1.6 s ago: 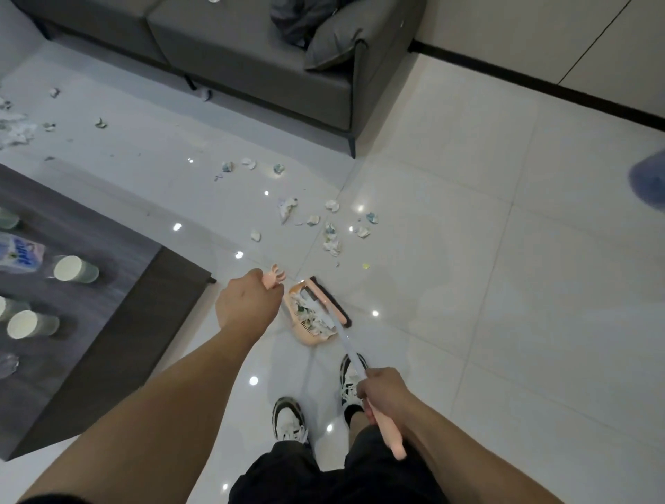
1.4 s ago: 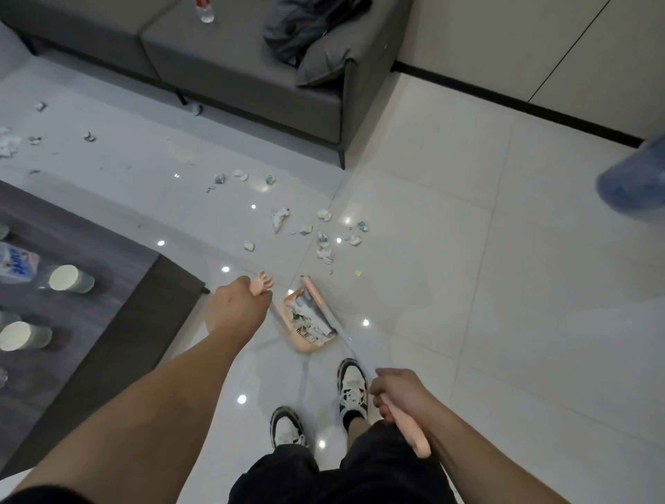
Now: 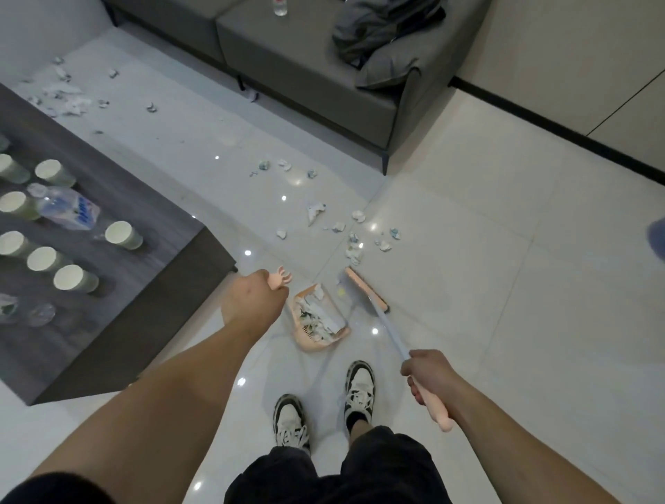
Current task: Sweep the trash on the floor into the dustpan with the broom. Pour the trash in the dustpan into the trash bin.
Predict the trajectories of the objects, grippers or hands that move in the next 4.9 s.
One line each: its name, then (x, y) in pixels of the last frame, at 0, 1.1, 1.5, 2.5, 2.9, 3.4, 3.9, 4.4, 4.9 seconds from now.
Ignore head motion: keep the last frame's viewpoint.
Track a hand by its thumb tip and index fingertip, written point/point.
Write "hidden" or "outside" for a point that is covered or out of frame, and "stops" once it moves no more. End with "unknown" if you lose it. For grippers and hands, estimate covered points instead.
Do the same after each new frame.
peach broom with grey shaft: (393, 330) (380, 354) (388, 341) (374, 326) (326, 371) (317, 428) outside outside hidden
peach long-handled dustpan: (316, 317) (311, 322) (311, 322) (293, 311) (259, 326) (257, 355) outside outside hidden
pile of white paper scraps: (318, 316) (313, 322) (314, 321) (296, 310) (262, 326) (260, 356) outside outside hidden
left hand: (278, 284)/(269, 292) (274, 289)/(265, 299) (273, 285)/(261, 294) (249, 286)/(238, 296) (229, 283)/(221, 289) (240, 307)/(222, 313) (458, 502)/(428, 486) outside unknown
right hand: (406, 375)/(402, 363) (411, 393)/(407, 375) (414, 383)/(413, 362) (394, 367)/(392, 349) (353, 419)/(347, 407) (331, 499)/(341, 474) outside outside unknown

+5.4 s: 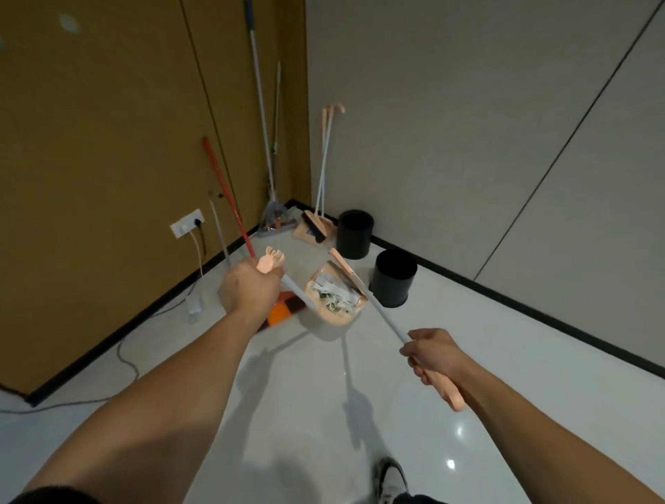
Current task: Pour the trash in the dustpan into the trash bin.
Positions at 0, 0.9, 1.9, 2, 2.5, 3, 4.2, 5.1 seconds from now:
peach broom with grey shaft: (387, 318) (444, 229) (436, 223) (436, 223) (436, 224) (439, 226) (438, 235) (437, 237)
peach long-handled dustpan: (332, 295) (408, 198) (405, 181) (405, 181) (404, 181) (404, 181) (406, 183) (406, 186)
pile of white paper scraps: (336, 294) (392, 225) (399, 215) (399, 215) (399, 215) (399, 219) (397, 233) (398, 246)
left hand: (281, 264)/(269, 273) (390, 183)/(378, 185) (386, 201)/(384, 189) (385, 202)/(384, 190) (383, 207)/(383, 194) (387, 199)/(383, 191) (389, 209)/(385, 198) (385, 212)/(385, 201)
right hand: (406, 353)/(408, 343) (456, 256)/(456, 251) (442, 242)/(446, 244) (442, 243)/(446, 245) (441, 243)/(446, 246) (443, 247)/(449, 248) (440, 256)/(446, 259) (439, 258)/(442, 261)

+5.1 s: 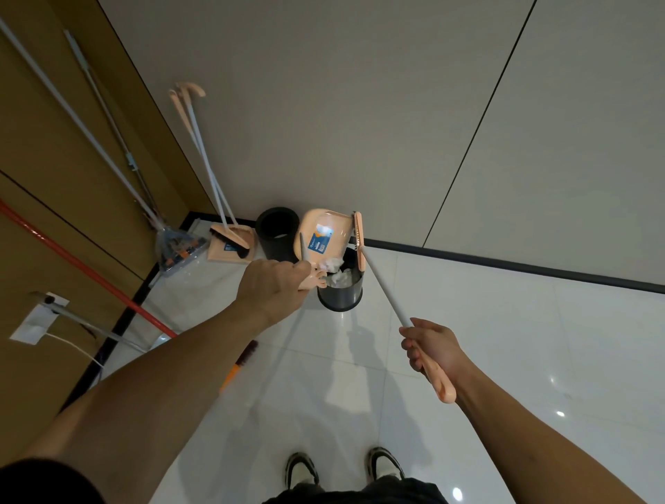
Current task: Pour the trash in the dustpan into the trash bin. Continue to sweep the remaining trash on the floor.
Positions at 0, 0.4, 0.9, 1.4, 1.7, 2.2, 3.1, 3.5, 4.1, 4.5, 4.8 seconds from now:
peach broom with grey shaft: (388, 294) (390, 287) (406, 302) outside outside hidden hidden hidden hidden hidden hidden
peach long-handled dustpan: (323, 239) (325, 237) (326, 241) (518, 428) outside hidden hidden hidden hidden hidden hidden
left hand: (305, 289)/(299, 275) (307, 280)/(295, 269) (303, 222)/(284, 224) (513, 351)/(478, 333) outside unknown
right hand: (401, 333)/(404, 326) (405, 328)/(408, 320) (416, 351)/(424, 339) outside outside unknown

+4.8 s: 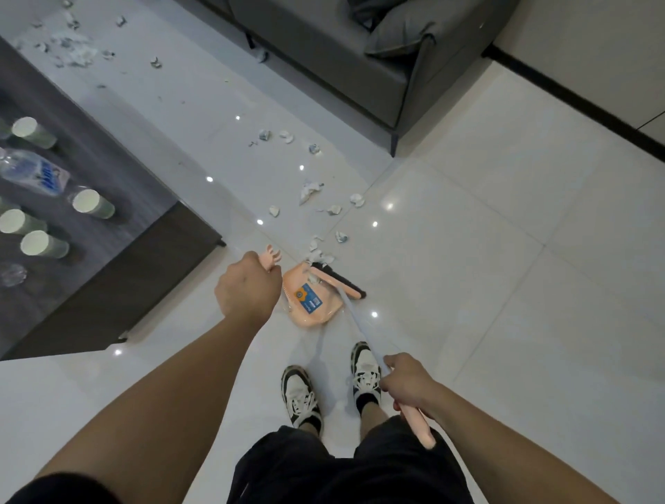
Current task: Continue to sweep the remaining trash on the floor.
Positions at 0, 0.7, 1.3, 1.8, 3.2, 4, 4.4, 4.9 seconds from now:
peach broom with grey shaft: (363, 327) (362, 302) (326, 334) (351, 312) (373, 272) (379, 216) (379, 204) (374, 141)
peach long-handled dustpan: (310, 296) (280, 302) (271, 302) (275, 302) (283, 265) (317, 202) (322, 202) (281, 183)
left hand: (272, 264)/(260, 273) (231, 276)/(225, 287) (227, 282)/(217, 291) (226, 282)/(217, 290) (234, 233)/(220, 243) (272, 183)/(261, 195) (264, 176)/(254, 187) (229, 163)/(222, 178)
right hand: (389, 385)/(388, 374) (384, 344)/(388, 320) (356, 387)/(355, 364) (376, 355)/(377, 337) (389, 310)/(389, 296) (410, 237)/(402, 228) (417, 209)/(407, 205) (397, 162)/(394, 158)

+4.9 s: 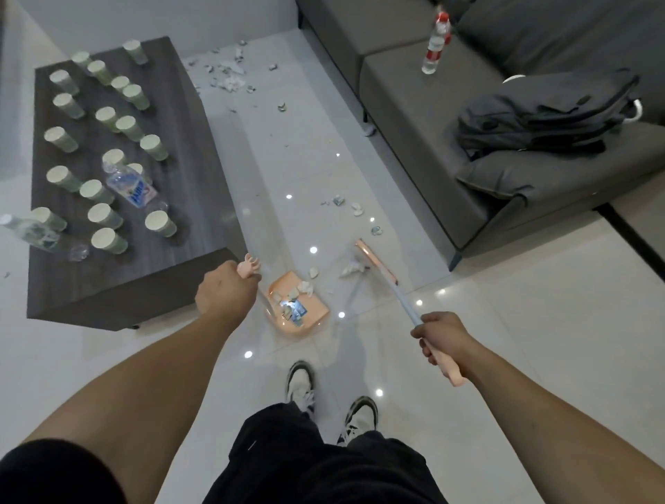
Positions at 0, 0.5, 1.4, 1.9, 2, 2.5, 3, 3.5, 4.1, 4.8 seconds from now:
peach broom with grey shaft: (404, 302) (355, 284) (365, 230) (410, 227) (402, 226) (413, 168) (386, 139) (322, 142) (368, 91) (366, 68)
peach long-handled dustpan: (295, 306) (267, 276) (287, 234) (357, 201) (360, 200) (352, 165) (304, 135) (283, 127) (297, 91) (324, 71)
left hand: (256, 272)/(244, 281) (228, 249)/(217, 259) (260, 212)/(252, 219) (334, 176)/(325, 182) (334, 169)/(326, 174) (314, 135)/(305, 142) (273, 113)/(265, 117) (252, 103)/(244, 109) (270, 75)/(262, 81) (289, 48)/(281, 54)
right hand: (418, 337)/(417, 330) (364, 313)/(363, 312) (377, 254)/(385, 254) (429, 249)/(431, 250) (427, 242)/(422, 240) (434, 191)/(434, 185) (393, 157)/(396, 154) (341, 143)/(343, 147) (375, 100)/(379, 104) (385, 70)/(383, 72)

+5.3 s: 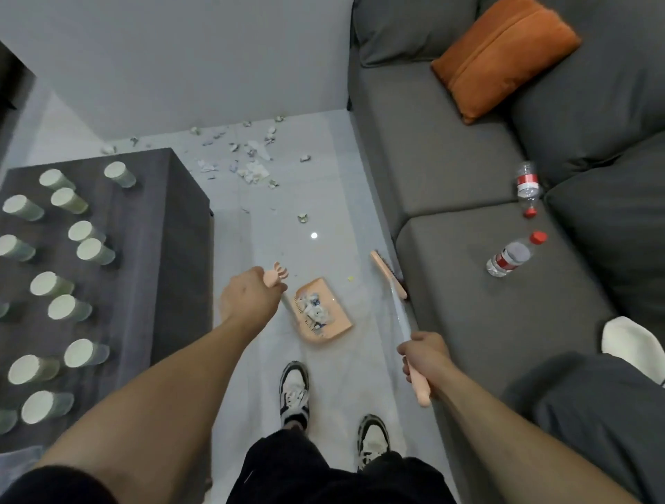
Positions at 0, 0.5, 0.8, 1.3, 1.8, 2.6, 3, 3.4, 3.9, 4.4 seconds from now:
peach broom with grey shaft: (402, 317) (373, 286) (340, 292) (366, 278) (363, 293) (359, 297) (349, 276) (341, 291) (355, 260) (305, 241)
peach long-handled dustpan: (320, 311) (293, 272) (289, 269) (297, 275) (305, 276) (301, 275) (299, 273) (297, 277) (296, 283) (219, 283)
left hand: (279, 281)/(264, 290) (270, 241)/(258, 246) (272, 234)/(262, 237) (272, 245)/(260, 250) (282, 245)/(270, 250) (283, 240)/(273, 245) (275, 239)/(263, 245) (273, 242)/(261, 247) (239, 261)/(228, 272) (166, 277)/(157, 290)
right hand: (404, 353)/(405, 344) (367, 318)/(365, 314) (346, 316)/(345, 312) (373, 316)/(373, 311) (372, 321)/(374, 313) (367, 323)/(374, 314) (360, 302)/(367, 291) (367, 313)/(369, 310) (372, 281)/(375, 272) (321, 258)/(322, 254)

